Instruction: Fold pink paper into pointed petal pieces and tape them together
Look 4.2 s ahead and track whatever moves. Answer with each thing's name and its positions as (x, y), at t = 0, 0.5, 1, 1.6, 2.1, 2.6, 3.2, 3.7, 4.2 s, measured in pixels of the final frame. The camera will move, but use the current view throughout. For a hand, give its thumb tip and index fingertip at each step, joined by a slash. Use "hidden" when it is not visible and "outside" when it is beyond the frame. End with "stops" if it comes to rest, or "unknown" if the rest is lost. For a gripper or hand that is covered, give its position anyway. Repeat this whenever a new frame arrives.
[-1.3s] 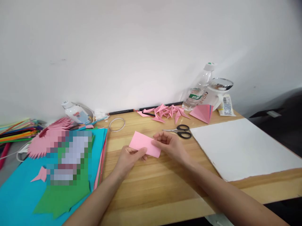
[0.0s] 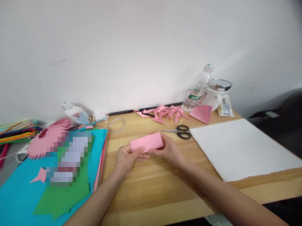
pink square paper sheet: (147, 143) (148, 142) (144, 140) (147, 140) (150, 142) (145, 144) (147, 143) (145, 142) (142, 138)
left hand: (147, 148)/(147, 146) (147, 148)/(146, 147) (144, 145)/(142, 143) (146, 148)/(146, 140) (148, 151)/(145, 136) (150, 154)/(144, 133) (140, 141)/(142, 138) (142, 144)/(142, 135) (139, 142)/(139, 132)
right hand: (149, 151)/(151, 140) (153, 149)/(153, 142) (157, 143)/(160, 135) (154, 137)/(154, 141) (151, 144)/(152, 144) (148, 149)/(151, 146) (156, 139)/(159, 135) (160, 141)/(151, 140) (149, 156)/(143, 153)

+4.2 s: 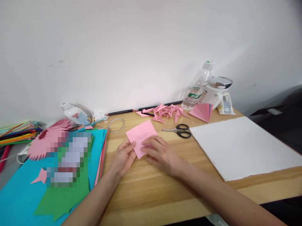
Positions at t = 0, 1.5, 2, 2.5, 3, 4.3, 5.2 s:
pink square paper sheet: (142, 138) (146, 143) (148, 143) stops
left hand: (139, 142)/(139, 132) (144, 145)/(145, 140) (145, 146)/(144, 145) (145, 146)/(143, 147) (147, 147)/(144, 146) (143, 144)/(143, 149) (150, 151)/(148, 156)
right hand: (148, 156)/(143, 153) (151, 145)/(154, 134) (152, 142)/(153, 133) (149, 149)/(149, 136) (148, 147)/(149, 137) (150, 147)/(151, 136) (150, 146)/(152, 137)

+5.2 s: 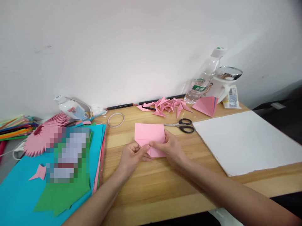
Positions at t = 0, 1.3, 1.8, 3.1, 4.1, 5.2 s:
pink square paper sheet: (150, 139) (151, 139) (152, 138) (139, 134) (144, 136) (147, 137)
left hand: (152, 146)/(149, 152) (146, 141)/(145, 151) (155, 148)/(153, 156) (138, 135)/(143, 134) (149, 142)/(146, 153) (148, 142)/(147, 146)
right hand: (151, 142)/(153, 132) (152, 141)/(153, 130) (152, 140)/(153, 132) (148, 152)/(143, 148) (149, 142)/(152, 143) (149, 143)/(151, 133)

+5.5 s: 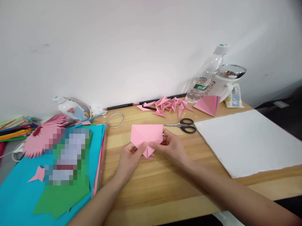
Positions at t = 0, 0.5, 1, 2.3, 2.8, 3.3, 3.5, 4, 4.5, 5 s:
left hand: (148, 143)/(151, 145) (148, 143)/(151, 146) (148, 143)/(152, 144) (157, 155)/(158, 154) (155, 148)/(161, 152) (156, 150)/(159, 150) (154, 148)/(156, 147) (150, 146)/(153, 145) (149, 147)/(153, 146) (152, 149)/(154, 152)
right hand: (151, 144)/(153, 134) (152, 144)/(154, 134) (152, 143)/(155, 135) (151, 144)/(156, 133) (153, 141)/(157, 131) (151, 144)/(155, 132) (151, 144)/(155, 133) (154, 144)/(155, 134) (155, 146)/(157, 138) (151, 153)/(148, 144)

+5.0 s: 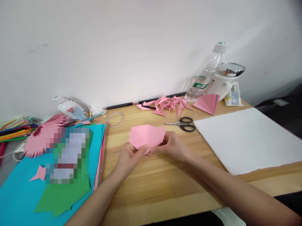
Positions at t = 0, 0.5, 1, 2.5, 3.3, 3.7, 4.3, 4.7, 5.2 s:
pink square paper sheet: (147, 137) (146, 136) (142, 135) (136, 134) (138, 133) (139, 134) stops
left hand: (152, 147)/(154, 151) (151, 146)/(153, 149) (147, 144)/(150, 147) (146, 142)/(142, 137) (143, 139)/(141, 138) (146, 143)/(143, 138) (146, 142)/(145, 139) (145, 141)/(145, 142) (146, 140)/(145, 145)
right hand: (150, 151)/(148, 142) (152, 147)/(148, 139) (158, 135)/(160, 128) (144, 149)/(146, 151) (145, 148)/(145, 152) (145, 150)/(142, 152) (144, 151)/(142, 155) stops

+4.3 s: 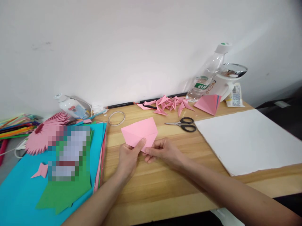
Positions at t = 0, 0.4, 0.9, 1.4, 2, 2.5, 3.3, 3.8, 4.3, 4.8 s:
pink square paper sheet: (141, 133) (141, 133) (141, 134) (141, 134) (147, 139) (142, 133) (146, 134) (146, 133) (148, 133) (151, 133)
left hand: (147, 141)/(146, 138) (146, 140)/(145, 141) (147, 140)/(146, 144) (146, 139)/(145, 140) (150, 143)/(148, 147) (139, 133)/(141, 132) (143, 137)/(148, 139) (149, 143)/(151, 138) (150, 142)/(152, 143) (150, 140)/(154, 144)
right hand: (145, 150)/(143, 154) (146, 147)/(143, 153) (144, 149)/(145, 155) (143, 154)/(144, 157) (158, 131)/(161, 124) (154, 139)/(149, 137) (148, 146)/(152, 146) (150, 141)/(155, 141) (152, 140)/(159, 133) (153, 139)/(155, 128)

